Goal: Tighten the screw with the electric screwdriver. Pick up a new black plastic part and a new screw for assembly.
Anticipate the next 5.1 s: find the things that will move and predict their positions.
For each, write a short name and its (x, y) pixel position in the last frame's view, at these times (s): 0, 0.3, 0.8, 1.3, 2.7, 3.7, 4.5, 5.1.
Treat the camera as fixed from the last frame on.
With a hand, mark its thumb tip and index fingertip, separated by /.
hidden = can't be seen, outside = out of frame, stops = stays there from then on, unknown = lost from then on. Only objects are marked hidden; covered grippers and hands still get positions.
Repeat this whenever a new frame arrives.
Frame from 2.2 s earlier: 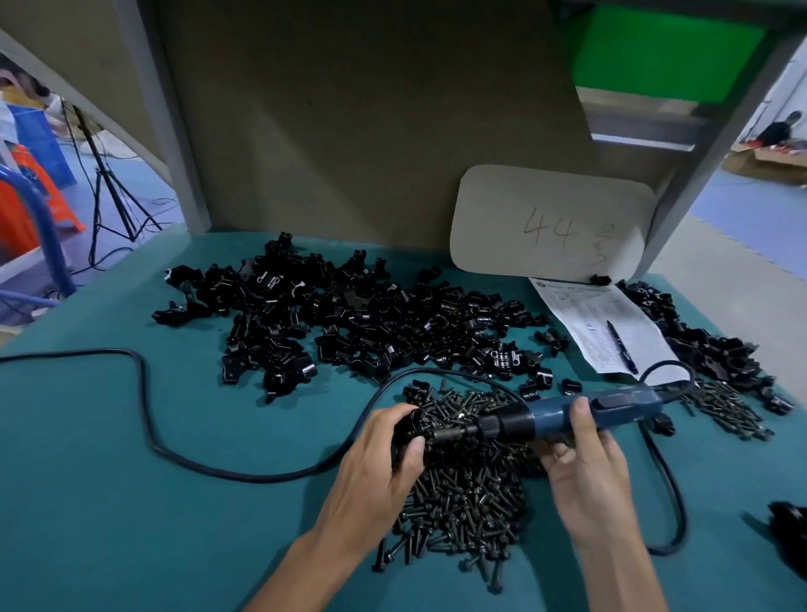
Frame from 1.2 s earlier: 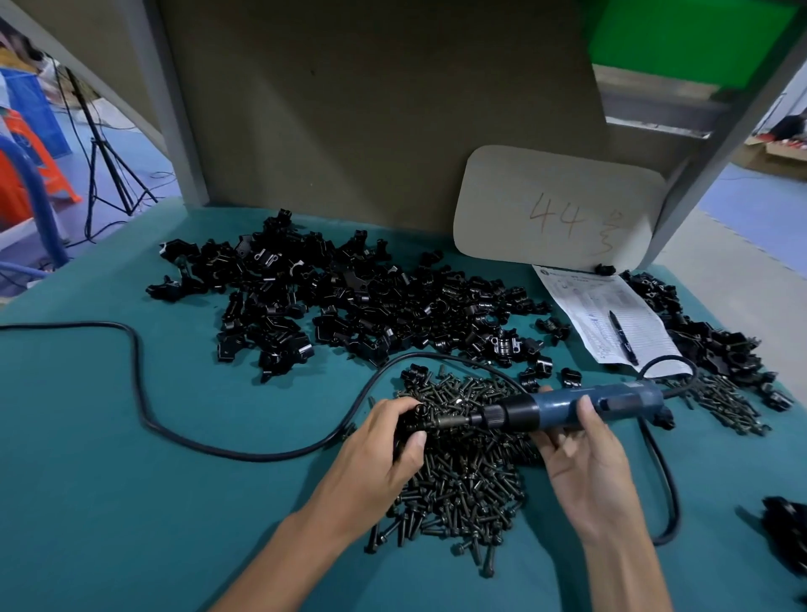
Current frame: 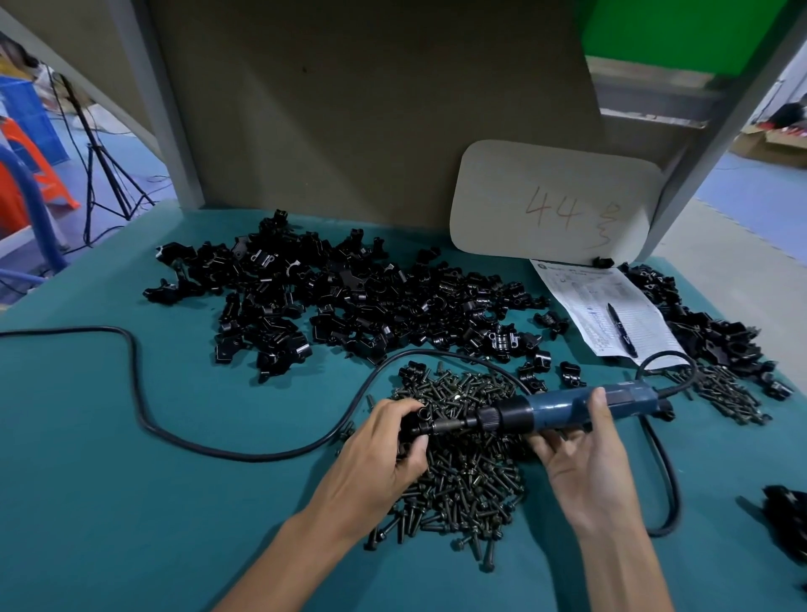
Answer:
blue electric screwdriver: (555, 409) (552, 409) (550, 405) (661, 401) (621, 504) (621, 504) (621, 504) (599, 463)
black plastic clamp assembly: (412, 428) (412, 427) (404, 426) (361, 380) (377, 408) (405, 407) (420, 415) (393, 423)
dark metal screw: hidden hidden hidden hidden (482, 394) (434, 389) (432, 395) hidden
left hand: (430, 438)/(425, 401) (431, 440)/(427, 403) (421, 430)/(417, 401) (358, 362)/(376, 363) (386, 394)/(402, 404) (420, 416)/(410, 415) (435, 430)/(426, 406) (418, 433)/(394, 429)
right hand: (593, 389)/(559, 385) (591, 389)/(560, 383) (593, 388)/(561, 379) (715, 362)/(663, 361) (485, 396)/(477, 393) (438, 386)/(444, 377) (438, 390)/(452, 427) (561, 457)/(608, 414)

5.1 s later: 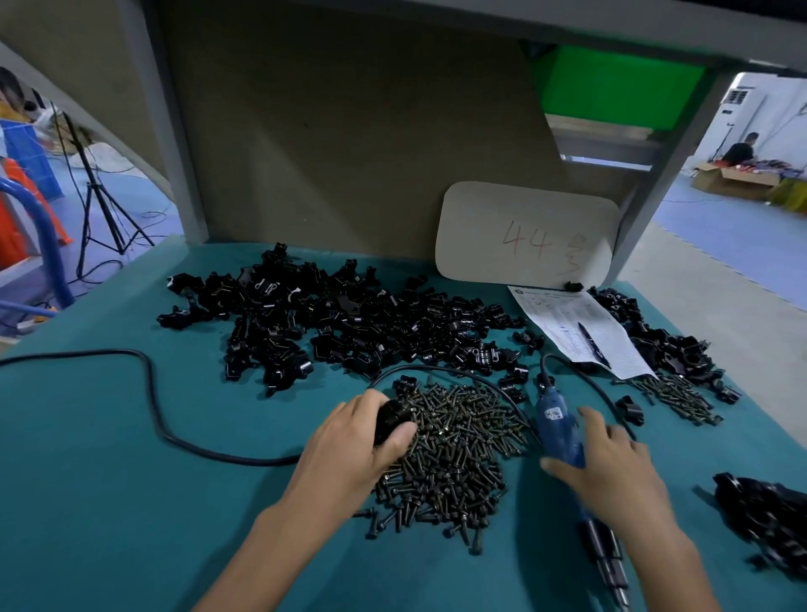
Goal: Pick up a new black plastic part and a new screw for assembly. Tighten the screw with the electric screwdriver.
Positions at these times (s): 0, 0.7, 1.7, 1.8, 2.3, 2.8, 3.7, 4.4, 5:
blue electric screwdriver: (570, 457) (521, 424) (508, 425) (509, 424) (513, 420) (509, 420) (506, 422) (510, 418) (572, 449)
black plastic clamp assembly: (391, 420) (391, 463) (387, 474) (387, 473) (388, 468) (387, 468) (386, 468) (388, 466) (387, 434)
left hand: (413, 426)/(391, 427) (408, 464)/(386, 460) (402, 475)/(379, 470) (404, 475)/(380, 468) (404, 472)/(377, 467) (403, 473)/(374, 469) (403, 471)/(375, 467) (407, 472)/(379, 474) (398, 403)/(407, 439)
right hand: (538, 454)/(578, 415) (556, 390)/(526, 393) (546, 388)/(523, 394) (541, 388)/(523, 397) (540, 388)/(526, 393) (537, 387)/(521, 392) (532, 388)/(520, 388) (547, 384)/(522, 386) (536, 428)/(566, 410)

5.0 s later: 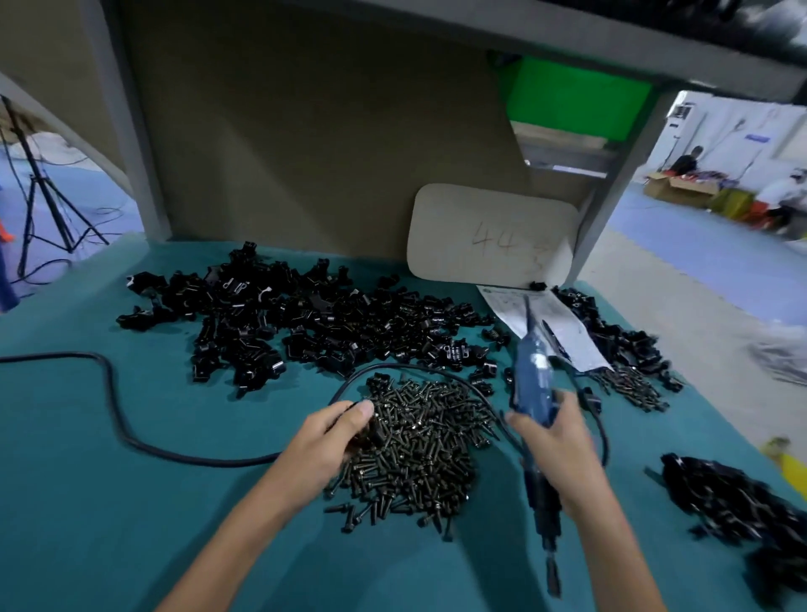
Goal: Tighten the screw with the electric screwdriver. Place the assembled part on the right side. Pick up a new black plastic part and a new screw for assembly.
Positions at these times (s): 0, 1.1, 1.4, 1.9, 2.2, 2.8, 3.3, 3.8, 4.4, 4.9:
blue electric screwdriver: (538, 435) (528, 464) stops
black plastic clamp assembly: (363, 427) (724, 560) (731, 544) hidden hidden hidden hidden hidden hidden hidden
black plastic bracket: hidden hidden hidden (261, 352) (262, 360) (342, 359) (389, 405) (393, 417) (391, 409) (385, 409)
small black plastic clamp cap: hidden hidden hidden hidden hidden (431, 367) (418, 400) (426, 413) (421, 397) (407, 405)
left hand: (374, 397)/(383, 431) (547, 471)/(541, 434) (489, 422)/(487, 409) (269, 352)/(249, 329) (277, 359)/(264, 355) (326, 358)/(342, 342) (399, 415)/(409, 389) (425, 425)/(412, 400) (405, 418)/(425, 377) (404, 413)/(410, 378)
right hand: (505, 417)/(532, 400) (695, 527)/(711, 524) (729, 570)/(738, 549) (528, 398)/(526, 387) (461, 358)/(452, 338) (432, 373)/(429, 364) (420, 404)/(407, 372) (422, 408)/(436, 415) (429, 392)/(421, 387) (420, 401)/(402, 388)

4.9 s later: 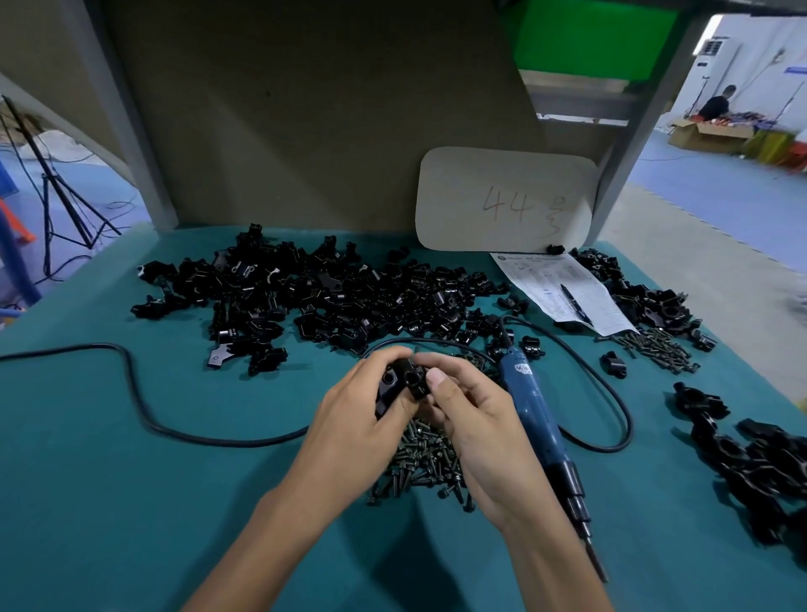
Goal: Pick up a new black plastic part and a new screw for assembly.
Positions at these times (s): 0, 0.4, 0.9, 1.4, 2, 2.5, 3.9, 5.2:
black plastic bracket: (395, 385) (401, 386) (408, 383) (409, 383) (410, 381) (373, 381) (380, 399) (385, 408)
small black plastic clamp cap: (417, 380) (428, 372) (429, 365) (426, 365) (423, 368) (381, 369) (386, 390) (392, 398)
dark metal screw: hidden hidden hidden hidden hidden (430, 416) (398, 391) (400, 392)
left hand: (415, 389)/(419, 353) (427, 385)/(423, 354) (430, 385)/(428, 339) (432, 384)/(433, 348) (431, 386)/(435, 361) (387, 384)/(382, 357) (387, 406)/(382, 379) (393, 411)/(388, 385)
right hand: (431, 375)/(411, 363) (435, 363)/(419, 361) (435, 358)/(421, 363) (437, 361)/(421, 364) (435, 364)/(425, 373) (430, 415)/(430, 414) (398, 392)/(398, 385) (400, 386)/(409, 411)

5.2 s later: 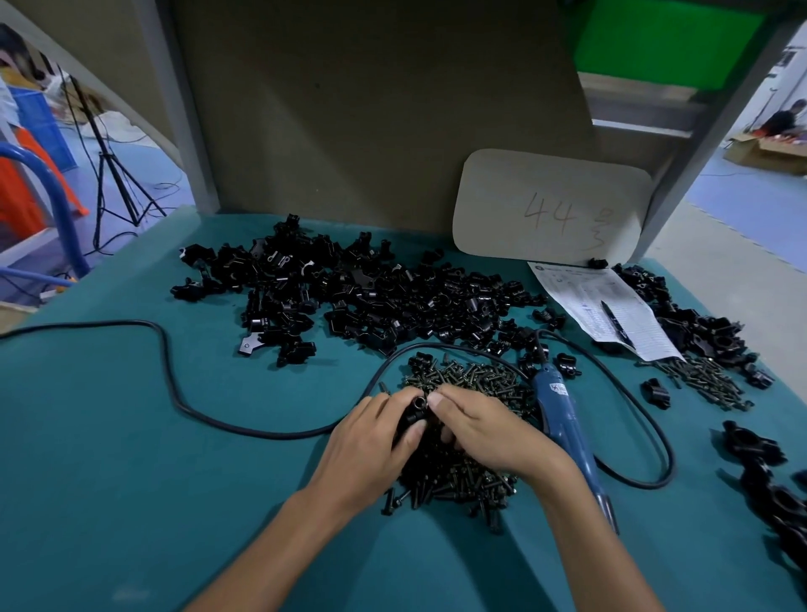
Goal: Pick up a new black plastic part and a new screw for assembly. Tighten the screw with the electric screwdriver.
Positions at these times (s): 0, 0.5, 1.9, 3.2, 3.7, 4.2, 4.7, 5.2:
blue electric screwdriver: (574, 448) (574, 448) (552, 400) (540, 402) (538, 403) (536, 403) (542, 403) (563, 396)
dark metal screw: (429, 400) (429, 409) (435, 421) (428, 426) (427, 426) (426, 427) hidden hidden
left hand: (420, 420)/(416, 391) (420, 419)/(416, 390) (429, 425)/(425, 398) (427, 429)/(423, 405) (428, 429)/(423, 405) (426, 428)/(423, 407) (420, 423)/(422, 415) (411, 419)/(415, 416)
right hand: (430, 394)/(436, 421) (428, 401)/(431, 421) (604, 371)/(569, 373) (573, 376)/(554, 376) (570, 377)/(552, 378) (568, 376)/(549, 378) (571, 379)/(551, 376) (592, 372)/(572, 371)

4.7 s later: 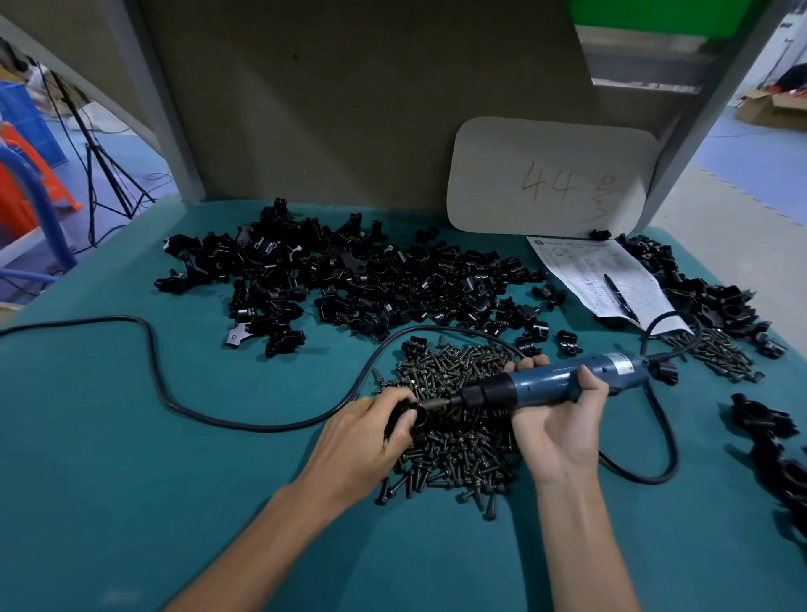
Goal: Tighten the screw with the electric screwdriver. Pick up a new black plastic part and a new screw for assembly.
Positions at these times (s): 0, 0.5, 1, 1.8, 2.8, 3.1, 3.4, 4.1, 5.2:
blue electric screwdriver: (540, 385) (561, 377) (592, 414) (606, 459) stops
black plastic bracket: (401, 416) (392, 413) (369, 378) (411, 418) (375, 387) (386, 391) (390, 391) (401, 404) (409, 411)
small black plastic clamp cap: (411, 408) (404, 404) (371, 352) (434, 392) hidden hidden hidden hidden hidden
dark metal screw: hidden hidden hidden hidden hidden (459, 382) (435, 380) (421, 395) (419, 400)
left hand: (411, 411)/(415, 402) (402, 407)/(407, 403) (371, 355)/(402, 352) (465, 443)/(441, 368) (404, 381)/(396, 374) (409, 389)/(396, 372) (407, 388)/(391, 376) (417, 406)/(400, 389) (425, 410)/(407, 396)
right hand: (569, 358)/(549, 356) (592, 351)/(570, 350) (568, 428)/(602, 394) (443, 406)/(425, 387) (452, 399)/(458, 369) (466, 383)/(463, 380) (443, 379)/(432, 373) (425, 387)/(420, 403) (420, 398)/(438, 425)

